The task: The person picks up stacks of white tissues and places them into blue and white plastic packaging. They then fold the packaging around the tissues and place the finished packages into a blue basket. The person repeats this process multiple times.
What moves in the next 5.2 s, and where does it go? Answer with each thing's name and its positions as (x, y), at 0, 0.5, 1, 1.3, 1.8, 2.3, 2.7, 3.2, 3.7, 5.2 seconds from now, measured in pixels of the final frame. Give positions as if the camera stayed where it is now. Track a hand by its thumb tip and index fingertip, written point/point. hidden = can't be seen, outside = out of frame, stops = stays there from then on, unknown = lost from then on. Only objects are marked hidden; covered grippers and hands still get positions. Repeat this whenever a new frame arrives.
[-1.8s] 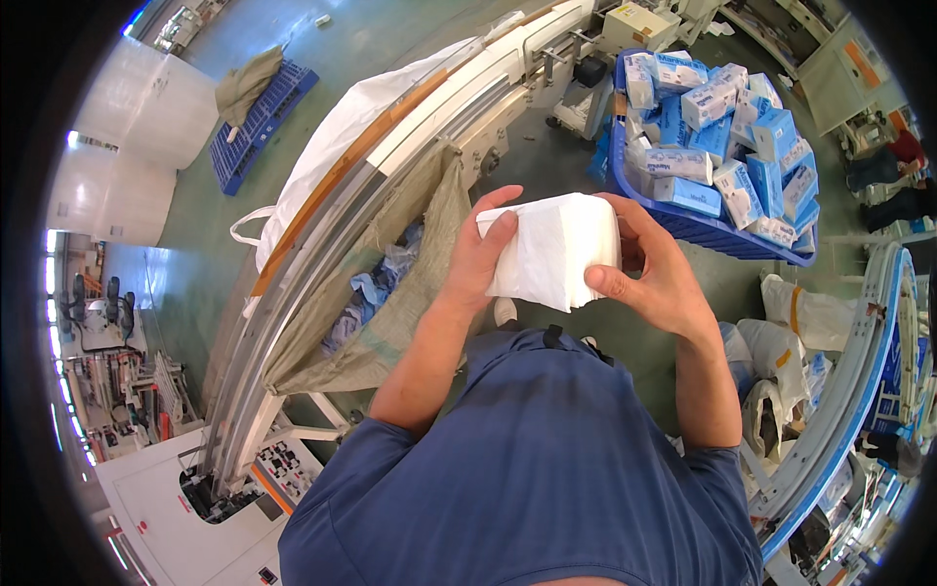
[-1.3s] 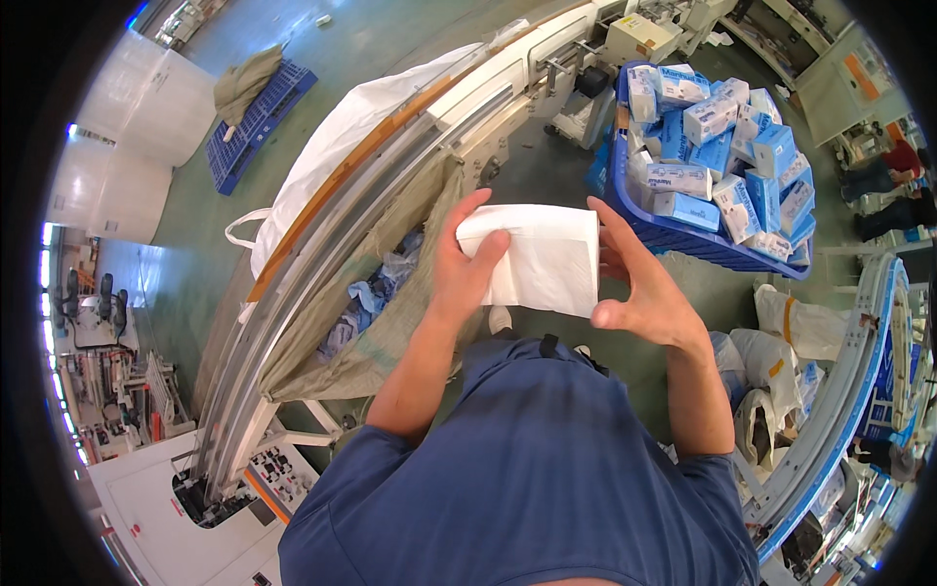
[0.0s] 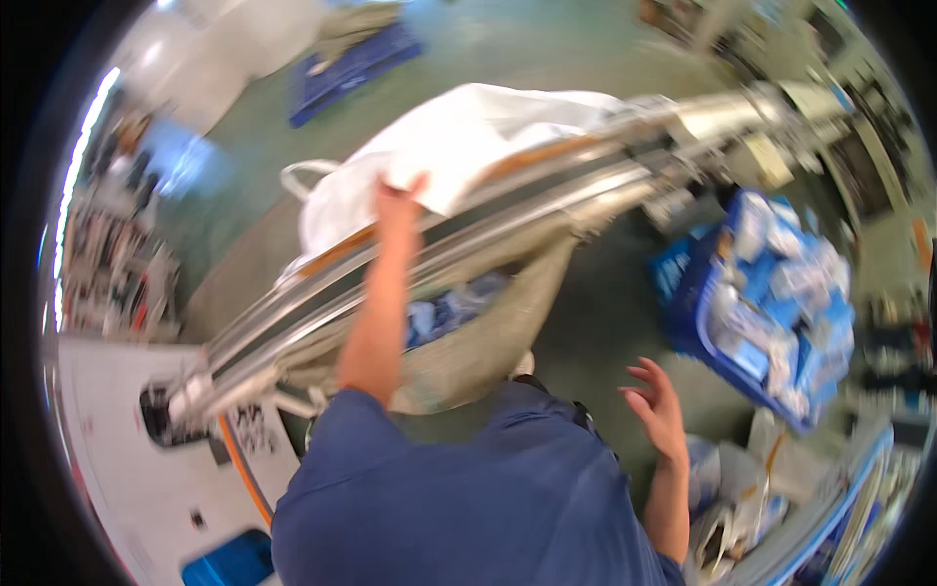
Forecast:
blue and white tissue packaging: (756, 325) (756, 325) (749, 368) (749, 359) (767, 367) (752, 344) (739, 356) (672, 404) (696, 508) (721, 475)
blue and white tissue packaging: (782, 360) (782, 360) (777, 294) (787, 311) (801, 307) (742, 323) (757, 327) stops
left hand: (424, 179)/(404, 173) (444, 236)/(441, 228) (616, 317)/(618, 309) (681, 360)/(682, 328) (758, 379)/(755, 340) (736, 363)/(736, 310) (705, 375)/(724, 317) (647, 337)/(653, 347) (686, 454)/(684, 451) (691, 437)/(698, 414)
right hand: (627, 395)/(641, 358) (757, 351)/(775, 324) (776, 326)/(788, 321) (795, 331)/(796, 332) (815, 341)/(807, 332) (761, 345)/(757, 351) (715, 381)/(763, 323) (678, 417)/(721, 389) (717, 518)/(740, 474) (736, 465)/(727, 454)

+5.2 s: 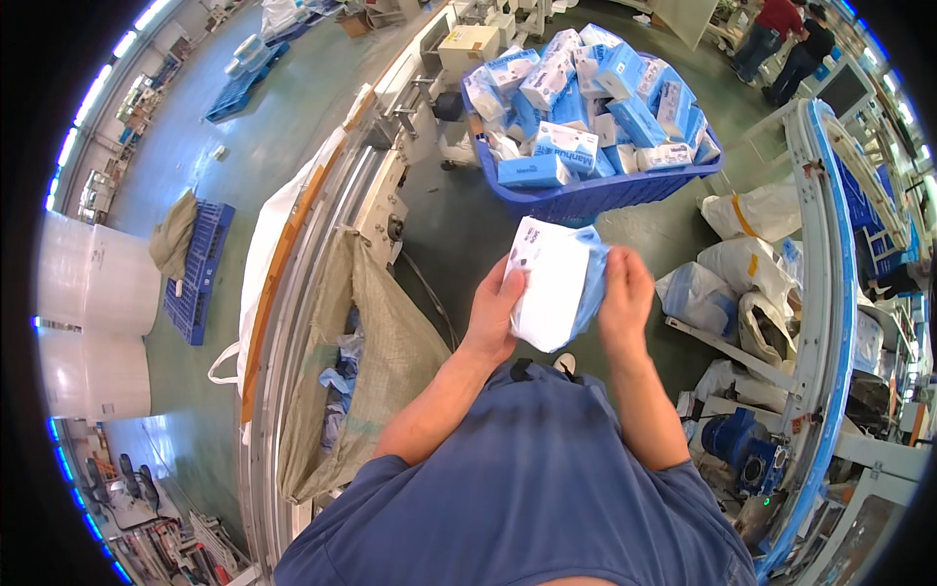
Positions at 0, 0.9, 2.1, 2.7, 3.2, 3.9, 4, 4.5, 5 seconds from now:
blue and white tissue packaging: (564, 271) (373, 339) (316, 387) (351, 397) (297, 390) hidden hidden hidden hidden
white tissue stack: (550, 294) (474, 333) (391, 313) (431, 241) (412, 268) (443, 320) (448, 326) (476, 338) (485, 251)
left hand: (520, 271)/(528, 250) (413, 353)/(415, 336) (338, 386)/(335, 381) (380, 393)/(374, 401) (310, 294)/(340, 266) (295, 291)/(359, 224) (307, 284)/(363, 228) (336, 305)/(387, 264) (343, 296)/(401, 268)
right hand: (612, 250)/(598, 253) (455, 282)/(446, 269) (342, 313)/(332, 286) (400, 246)/(385, 259) (375, 269)/(374, 234) (463, 345)/(446, 367) (467, 353)/(450, 372) (465, 295)/(449, 249) (461, 258)/(460, 226)

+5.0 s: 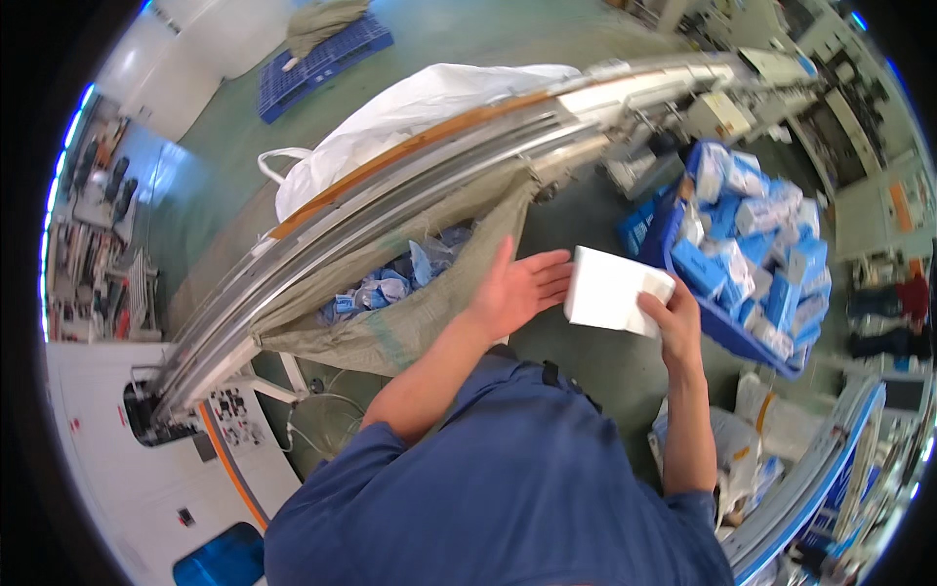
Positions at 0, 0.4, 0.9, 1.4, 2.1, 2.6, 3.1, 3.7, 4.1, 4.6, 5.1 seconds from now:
white tissue stack: (616, 292) (545, 269) (404, 179) (486, 146) hidden hidden hidden hidden hidden hidden hidden
blue and white tissue packaging: (731, 272) (731, 272) (731, 272) (731, 272) (627, 346) (650, 342) (654, 441) (643, 399) (651, 393) (620, 429) (663, 397)
white tissue stack: hidden hidden hidden hidden hidden hidden hidden hidden (654, 402) (621, 435) (667, 436)
left hand: (508, 236)/(569, 257) (469, 232)/(515, 238) (381, 179)/(386, 178) (384, 182)/(380, 194) (639, 317)/(647, 314) (688, 328)/(685, 346) (666, 431)/(673, 418) (621, 426)/(660, 383) (641, 402)/(659, 369) (647, 435)/(651, 435) (668, 415)/(670, 404)
right hand: (633, 304)/(643, 273) (554, 252)/(564, 229) (565, 281)/(564, 276) (725, 303)/(753, 277) (655, 388)/(702, 364) (748, 558)/(777, 540) (675, 475)/(697, 445) (635, 421)/(661, 402) (669, 424)/(668, 412) (689, 406)/(682, 399) (722, 431)/(697, 393)

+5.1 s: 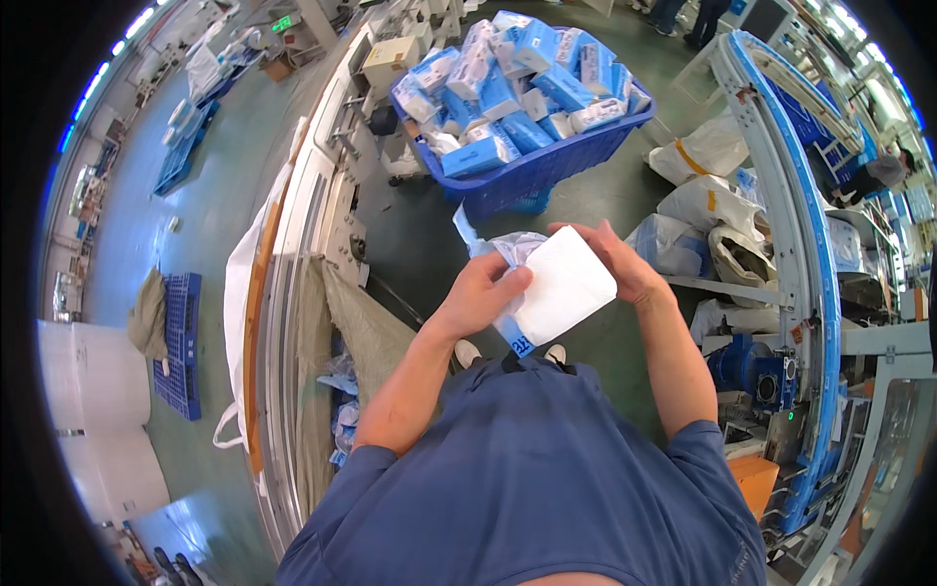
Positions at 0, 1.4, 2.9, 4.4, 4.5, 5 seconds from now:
blue and white tissue packaging: (505, 271) (356, 398) (333, 392) hidden hidden hidden
white tissue stack: (564, 284) (396, 299) (447, 238) (407, 292) (408, 292) (402, 312)
left hand: (527, 276)/(535, 264) (377, 408)/(381, 417) (374, 325)/(391, 324) (319, 264)/(349, 255) (319, 263)/(350, 255) (317, 305)/(363, 277)
right hand: (596, 226)/(554, 229) (449, 302)/(429, 313) (483, 241)/(443, 255) (453, 295)/(456, 251) (453, 296)/(457, 251) (423, 289)/(412, 274)

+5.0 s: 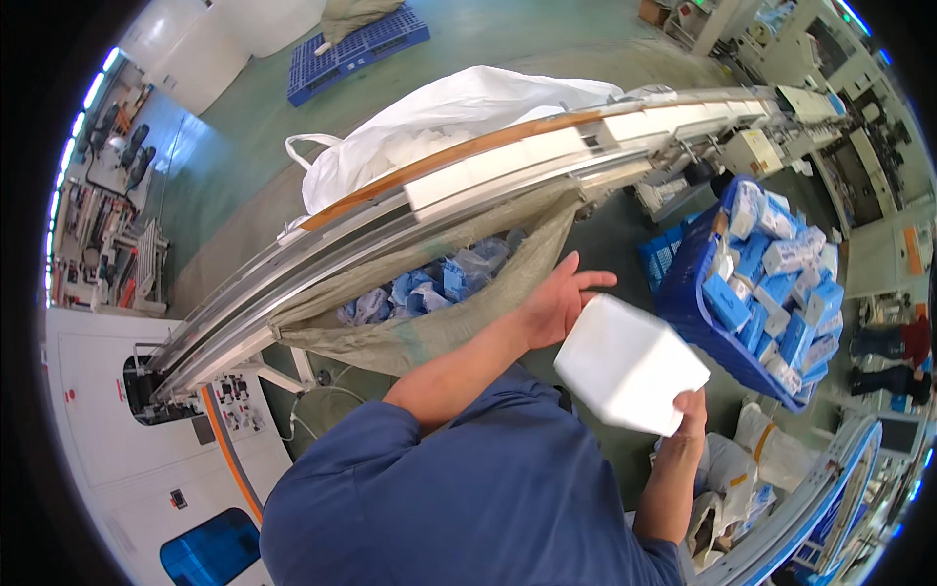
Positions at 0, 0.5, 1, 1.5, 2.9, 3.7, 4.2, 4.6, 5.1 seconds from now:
white tissue stack: (630, 365) (520, 186) hidden hidden hidden hidden hidden hidden hidden
blue and white tissue packaging: (725, 303) (725, 303) (725, 303) (738, 305) (692, 505) (709, 462) (706, 482) (701, 487) (709, 445)
white tissue stack: hidden hidden hidden hidden hidden (711, 447) (683, 463) (673, 470) (676, 473)
left hand: (575, 251)/(619, 284) (499, 183)/(496, 170) (402, 136)/(403, 141) (645, 253)/(644, 253) (699, 463)/(700, 455) (661, 452)/(706, 409) (681, 465)/(692, 430) (686, 446)/(687, 442) (659, 464)/(677, 433)
right hand: (676, 394)/(659, 350) (600, 274)/(614, 251) (730, 333)/(753, 317) (755, 325)/(751, 315) (709, 517)/(737, 497) (683, 462)/(728, 449) (713, 480)/(714, 470) (732, 471)/(726, 460) (737, 484)/(708, 432)

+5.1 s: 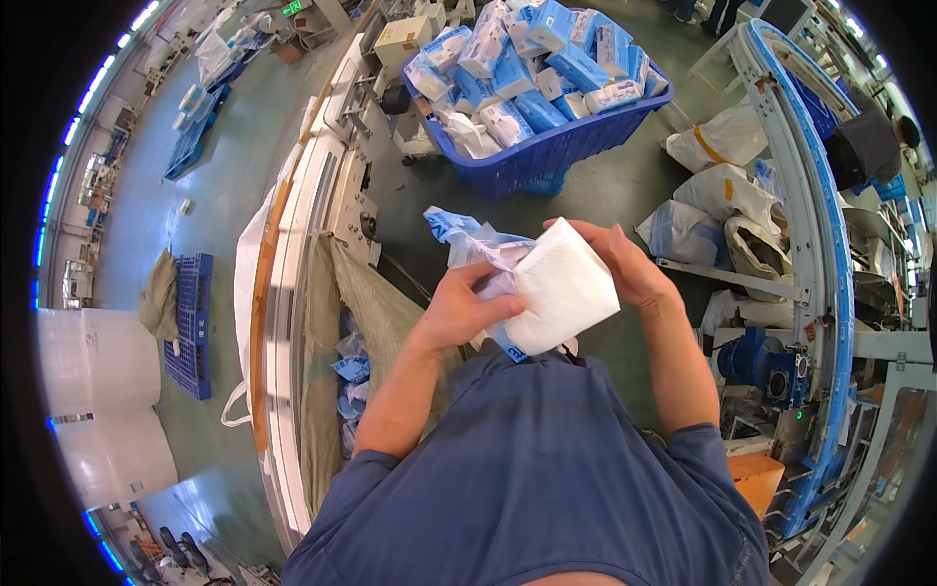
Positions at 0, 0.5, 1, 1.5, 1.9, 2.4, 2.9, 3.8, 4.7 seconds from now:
blue and white tissue packaging: (483, 256) (374, 280) (370, 393) (357, 388) (336, 367) stops
white tissue stack: (559, 289) (492, 247) (462, 229) (477, 217) (465, 243) (483, 256) (496, 294) (506, 269) (491, 264)
left hand: (523, 308)/(520, 265) (422, 304)/(411, 279) (395, 391)/(391, 400) (387, 381)/(381, 383) (373, 341)/(368, 341) (495, 301)/(466, 227) (452, 282)/(496, 246) (494, 305)/(469, 231) (475, 299)/(463, 232)
right hand: (615, 221)/(552, 226) (533, 274)/(524, 200) (491, 242)/(489, 177) (527, 228)/(493, 203) (505, 260)/(493, 197) (508, 277)/(471, 200) (516, 275)/(502, 215) (562, 296)/(520, 193) (518, 214)/(499, 214)

